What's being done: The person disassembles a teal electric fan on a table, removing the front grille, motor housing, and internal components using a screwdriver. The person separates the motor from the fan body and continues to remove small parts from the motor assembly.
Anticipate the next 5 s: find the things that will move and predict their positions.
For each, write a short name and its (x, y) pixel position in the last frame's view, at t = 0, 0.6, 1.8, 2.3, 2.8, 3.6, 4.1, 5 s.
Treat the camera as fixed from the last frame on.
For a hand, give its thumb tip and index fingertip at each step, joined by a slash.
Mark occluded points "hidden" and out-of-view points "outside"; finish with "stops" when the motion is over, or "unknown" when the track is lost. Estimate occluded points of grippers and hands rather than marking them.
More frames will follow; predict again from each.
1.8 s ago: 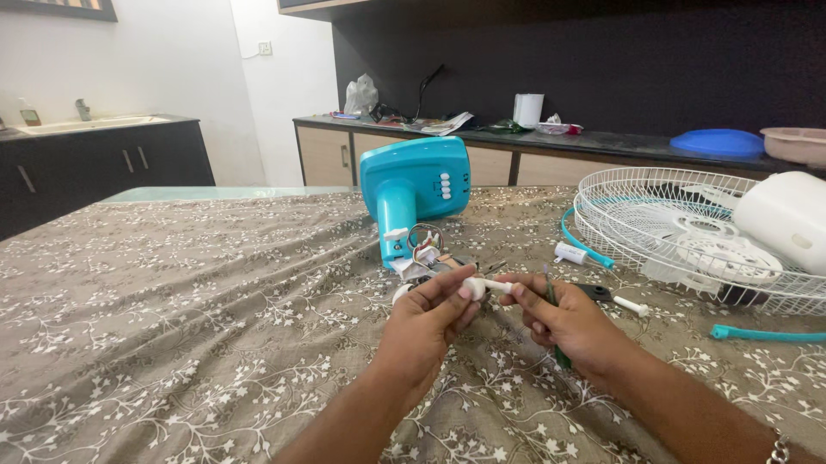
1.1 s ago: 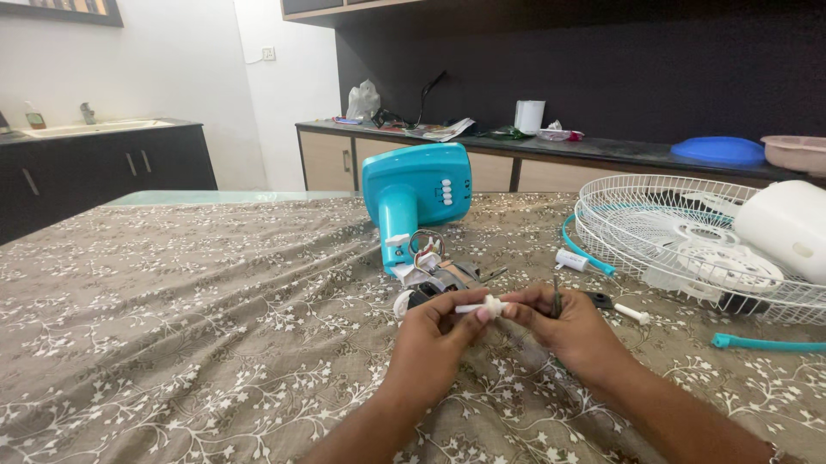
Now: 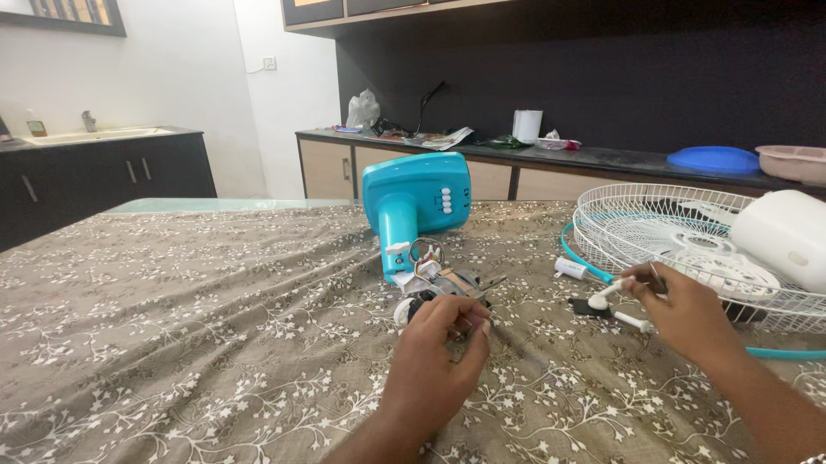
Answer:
white plastic gear with shaft: (601, 299) (583, 307) stops
green-handled screwdriver: (658, 282) hidden (520, 326) (516, 261) hidden hidden hidden (490, 232)
teal fan base and stand: (412, 204) (412, 204) (408, 203) (370, 205) (279, 182) (272, 273) (270, 279) (263, 274)
grey metal fan motor: (454, 291) (455, 303) (452, 304) (459, 299) (483, 239) (497, 302) (493, 343) (496, 342)
left hand: (483, 331)/(479, 314) (458, 310)/(449, 303) (403, 233)/(406, 249) (385, 224)/(390, 236) (350, 216)/(367, 221) (345, 243)/(362, 244) (350, 258)/(363, 264) (374, 262)/(395, 259)
right hand: (628, 286)/(630, 280) (625, 314)/(632, 306) (479, 275)/(472, 296) (483, 248)/(471, 263) (487, 208)/(483, 199) (496, 293)/(493, 276) (521, 308)/(506, 317) (498, 240)/(495, 236)

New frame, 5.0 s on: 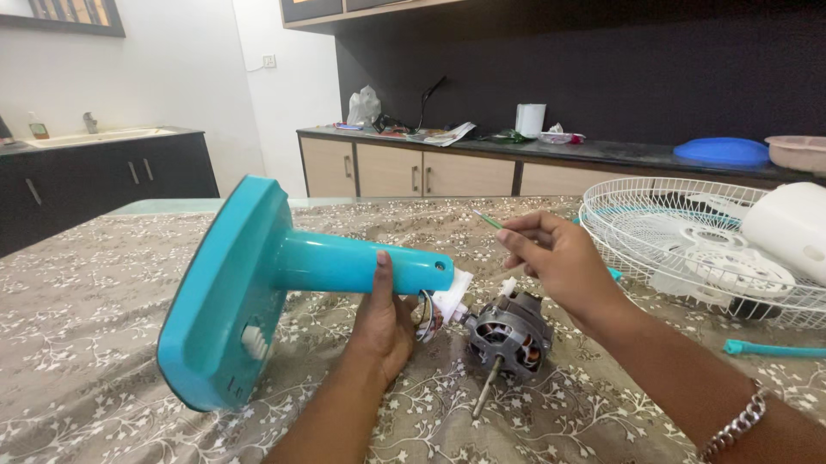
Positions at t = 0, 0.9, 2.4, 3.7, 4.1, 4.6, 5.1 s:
green-handled screwdriver: (497, 226) (468, 218) (456, 227) (448, 235) (445, 240) (441, 231) (454, 232)
teal fan base and stand: (266, 273) (287, 269) (285, 245) (279, 244) stops
left hand: (379, 258)/(399, 255) (403, 262)/(417, 263) (401, 253)/(410, 246) (395, 253)/(402, 246) stops
right hand: (505, 234)/(501, 229) (469, 212)/(466, 207) (451, 224)/(448, 202) (456, 196)/(440, 180) (461, 199)/(441, 205) (444, 208)/(431, 198) (453, 223)/(453, 204)

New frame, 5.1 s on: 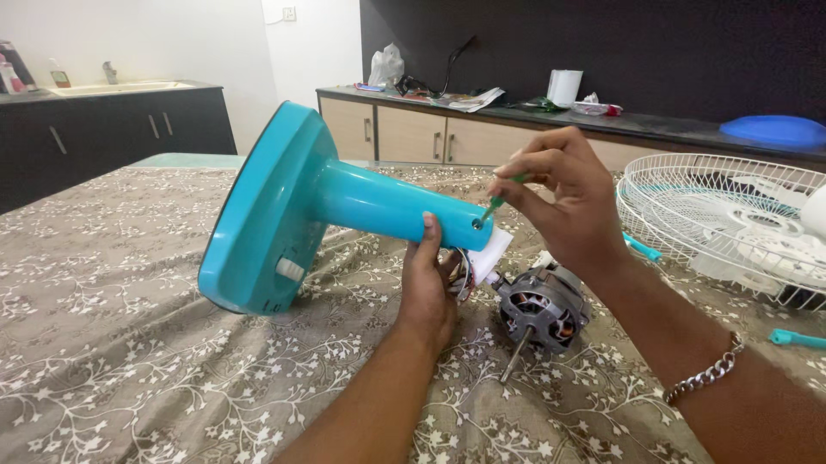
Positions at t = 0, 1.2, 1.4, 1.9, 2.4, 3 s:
right hand: (499, 189)/(501, 168) (503, 191)/(497, 152) (495, 203)/(488, 166) (496, 201)/(492, 153) (507, 192)/(495, 159) (491, 203)/(477, 170)

